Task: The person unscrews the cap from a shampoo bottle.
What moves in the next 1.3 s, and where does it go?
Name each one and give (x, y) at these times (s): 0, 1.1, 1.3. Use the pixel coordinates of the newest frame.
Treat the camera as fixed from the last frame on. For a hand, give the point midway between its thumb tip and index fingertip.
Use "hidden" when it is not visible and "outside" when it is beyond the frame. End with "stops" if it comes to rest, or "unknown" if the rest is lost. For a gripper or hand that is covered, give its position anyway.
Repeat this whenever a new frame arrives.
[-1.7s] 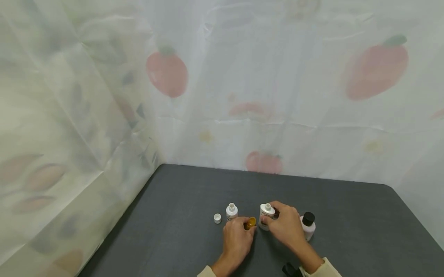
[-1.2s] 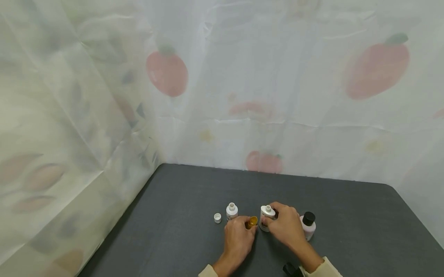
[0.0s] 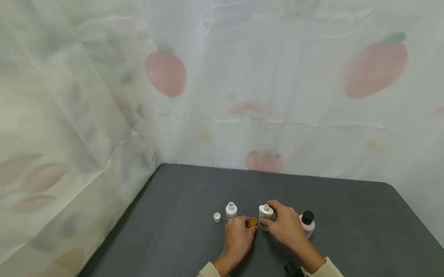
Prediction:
left hand: (250, 225) (254, 226) (263, 225)
right hand: (259, 214) (269, 213) (274, 215)

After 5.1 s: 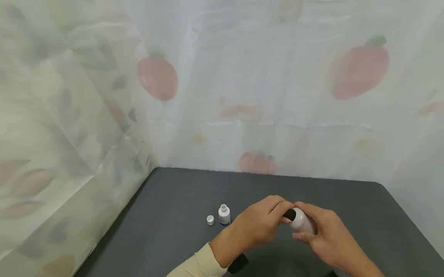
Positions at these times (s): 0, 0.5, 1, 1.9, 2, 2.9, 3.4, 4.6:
pale pink shampoo bottle: (302, 222) (302, 222) (302, 224) (304, 227) (305, 227) (307, 229) (309, 230) (310, 232)
left hand: (290, 215) (288, 214) (289, 220) (288, 220) (289, 220) (292, 224) stops
right hand: (287, 223) (289, 222) (289, 226) (292, 227) (292, 227) (294, 228) (296, 229) (298, 232)

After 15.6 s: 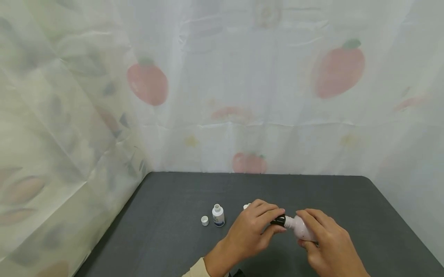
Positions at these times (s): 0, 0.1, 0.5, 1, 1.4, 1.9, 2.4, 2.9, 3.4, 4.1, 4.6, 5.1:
pale pink shampoo bottle: (301, 229) (301, 229) (302, 227) (302, 225) (305, 223) (308, 220) (308, 219) (308, 217) (307, 218) (303, 218) (303, 220) (301, 222)
right hand: (294, 231) (294, 231) (294, 230) (294, 229) (296, 226) (299, 222) (300, 220) (300, 219) (298, 219) (295, 219) stops

